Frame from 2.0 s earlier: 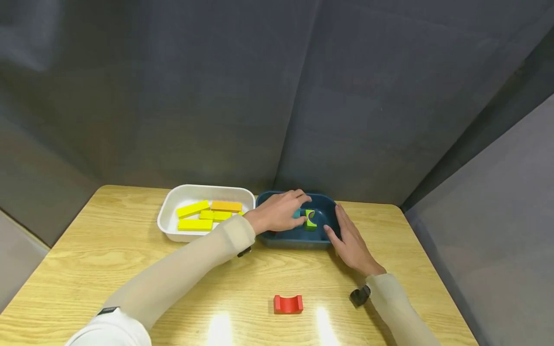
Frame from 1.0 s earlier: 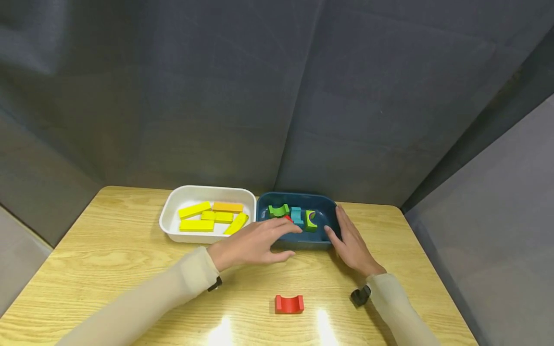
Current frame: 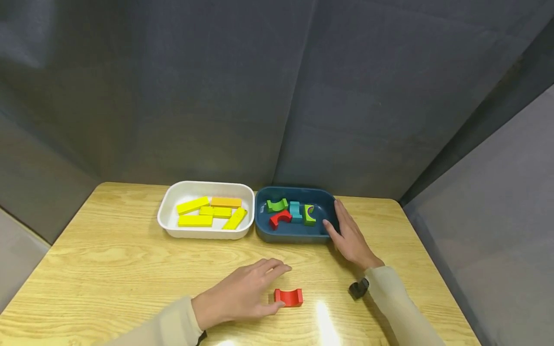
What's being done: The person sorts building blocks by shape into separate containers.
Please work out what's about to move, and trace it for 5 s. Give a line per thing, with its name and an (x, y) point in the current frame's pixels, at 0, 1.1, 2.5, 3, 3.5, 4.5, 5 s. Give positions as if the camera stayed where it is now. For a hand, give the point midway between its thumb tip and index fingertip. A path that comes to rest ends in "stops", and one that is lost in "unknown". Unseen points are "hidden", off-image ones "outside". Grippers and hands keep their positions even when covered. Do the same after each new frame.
red arch block: (288, 298) (291, 299) (289, 286) (286, 276) (286, 260) (294, 225) (301, 219)
left hand: (296, 281) (303, 294) (300, 282) (298, 273) (299, 258) (308, 223) (314, 218)

